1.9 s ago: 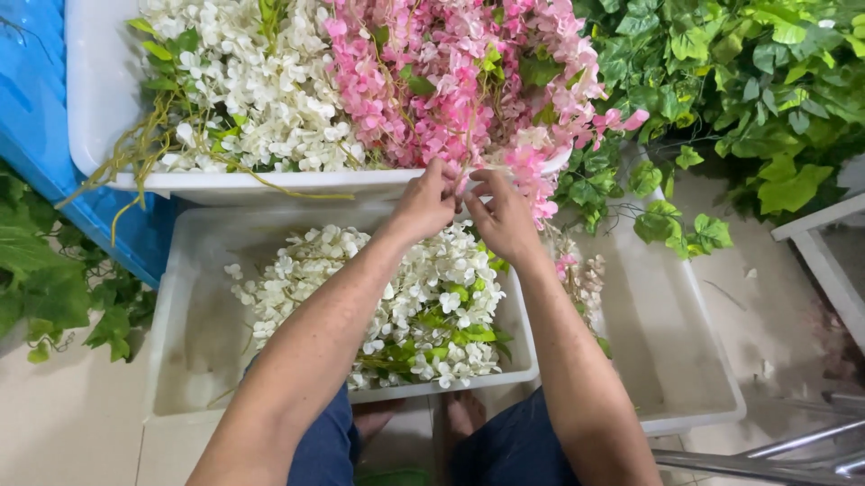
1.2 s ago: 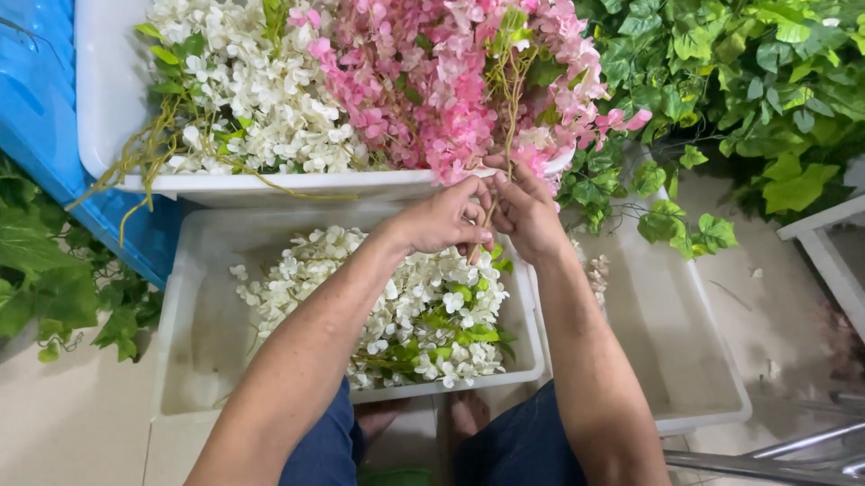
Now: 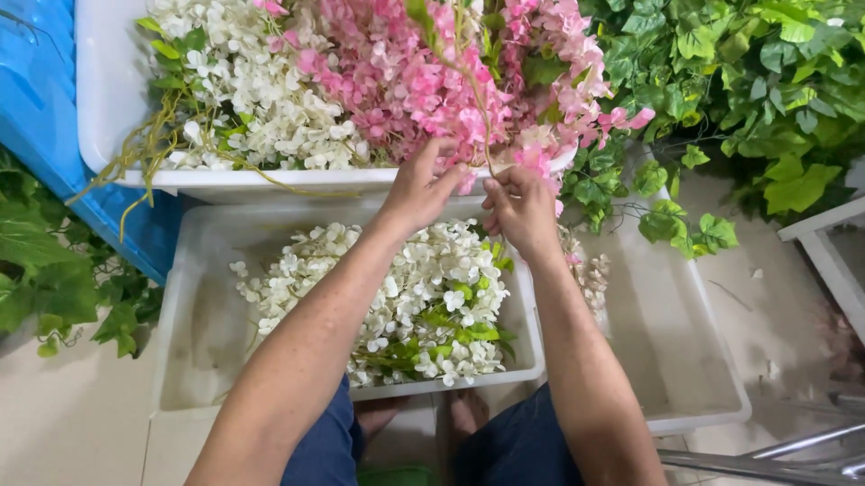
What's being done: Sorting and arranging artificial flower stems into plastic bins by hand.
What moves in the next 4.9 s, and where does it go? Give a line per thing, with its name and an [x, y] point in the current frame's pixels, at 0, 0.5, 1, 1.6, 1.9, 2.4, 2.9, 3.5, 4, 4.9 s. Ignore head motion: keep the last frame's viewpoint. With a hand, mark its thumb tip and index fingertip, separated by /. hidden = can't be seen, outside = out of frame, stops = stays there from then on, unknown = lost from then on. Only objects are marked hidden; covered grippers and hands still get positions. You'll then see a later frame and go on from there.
pale pink and white flower stem: [466, 61] [558, 57] [479, 63] [456, 67] [596, 117] [509, 101] [477, 112] [486, 99] [490, 106] [540, 104]
bright pink flower stem: [453, 88] [469, 79] [498, 97] [466, 105] [501, 94] [489, 95] [387, 107] [376, 109] [367, 113] [398, 121]
left hand: [468, 170]/[460, 146] [471, 179]/[458, 147] [480, 178]/[465, 144] [451, 174]/[460, 163] [466, 221]/[471, 217] [484, 181]/[459, 169] [473, 232]/[472, 209] [439, 192]/[441, 132] [424, 155]/[369, 86] [432, 118]/[441, 121]
right hand: [487, 182]/[486, 189] [546, 157]/[533, 169] [484, 183]/[487, 192] [490, 167]/[479, 162] [522, 153]/[521, 137] [447, 221]/[458, 191] [484, 170]/[495, 152] [523, 162]/[505, 142] [504, 172]/[496, 156] [511, 174]/[518, 154]

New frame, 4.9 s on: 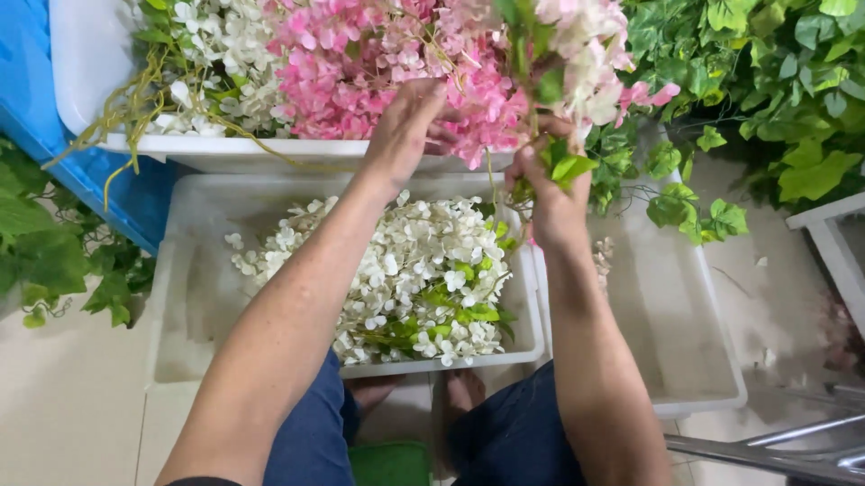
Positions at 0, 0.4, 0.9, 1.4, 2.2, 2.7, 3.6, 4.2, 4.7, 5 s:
pale pink and white flower stem: [561, 74] [456, 86] [549, 131] [484, 145] [531, 138] [460, 146] [466, 183] [441, 132] [415, 141] [442, 128]
left hand: [441, 86]/[450, 90] [450, 143]/[453, 115] [469, 182]/[516, 164] [484, 135]/[487, 159] [477, 215]/[491, 204] [460, 141]/[460, 122] [460, 217]/[477, 123] [396, 79]/[392, 90] [359, 86]/[381, 79] [390, 95]/[390, 94]
right hand: [525, 151]/[534, 130] [465, 212]/[449, 170] [616, 132]/[528, 120] [454, 209]/[456, 167] [516, 145]/[521, 140] [476, 182]/[476, 180] [486, 202]/[468, 144] [457, 229]/[486, 161] [430, 233]/[412, 193] [466, 185]/[464, 164]

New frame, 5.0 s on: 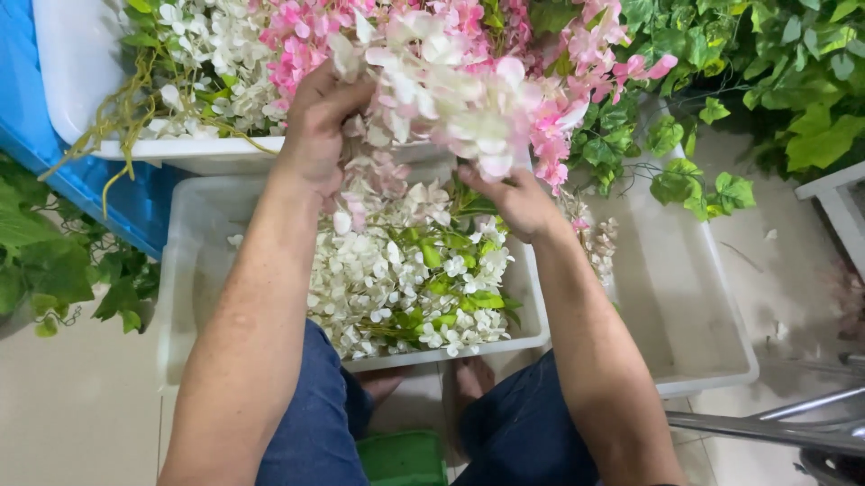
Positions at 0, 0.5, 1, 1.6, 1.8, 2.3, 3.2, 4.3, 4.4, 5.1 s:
pale pink and white flower stem: [432, 115] [456, 131] [480, 150] [432, 119] [431, 117] [427, 108] [548, 111] [496, 156] [494, 142] [617, 154]
left hand: [376, 83]/[377, 83] [338, 75]/[364, 45] [450, 242]/[440, 135] [385, 75]/[389, 50] [379, 75]/[336, 19] [377, 76]/[396, 76] [475, 211]/[463, 173] [394, 208]/[414, 162] [396, 166]/[401, 146] [500, 126]/[561, 56]
right hand: [460, 172]/[458, 151] [521, 140]/[512, 118] [512, 143]/[502, 133] [501, 176]/[490, 128] [458, 263]/[495, 161] [414, 247]/[416, 161] [542, 120]/[515, 110] [566, 148]/[553, 136] [573, 159]/[567, 137] [669, 208]/[681, 176]

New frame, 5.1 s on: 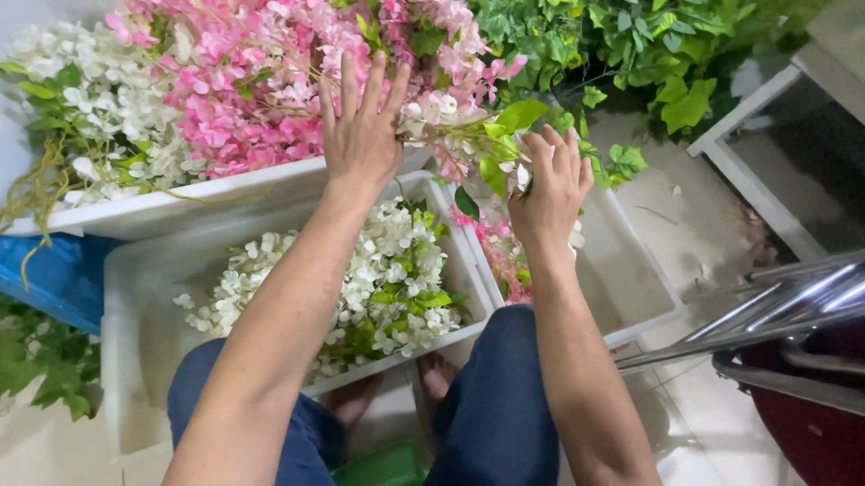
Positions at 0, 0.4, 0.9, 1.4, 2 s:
pale pink and white flower stem: [473, 135] [567, 170] [623, 195] [567, 240] [559, 251]
left hand: [376, 133]/[406, 66] [473, 137]/[535, 75] [554, 136]/[617, 113] [522, 208]/[564, 165] [538, 260]/[541, 235]
right hand: [528, 170]/[525, 142] [608, 242]/[609, 196] [630, 266]/[647, 235] [580, 288]/[599, 263] [544, 281]/[569, 275]

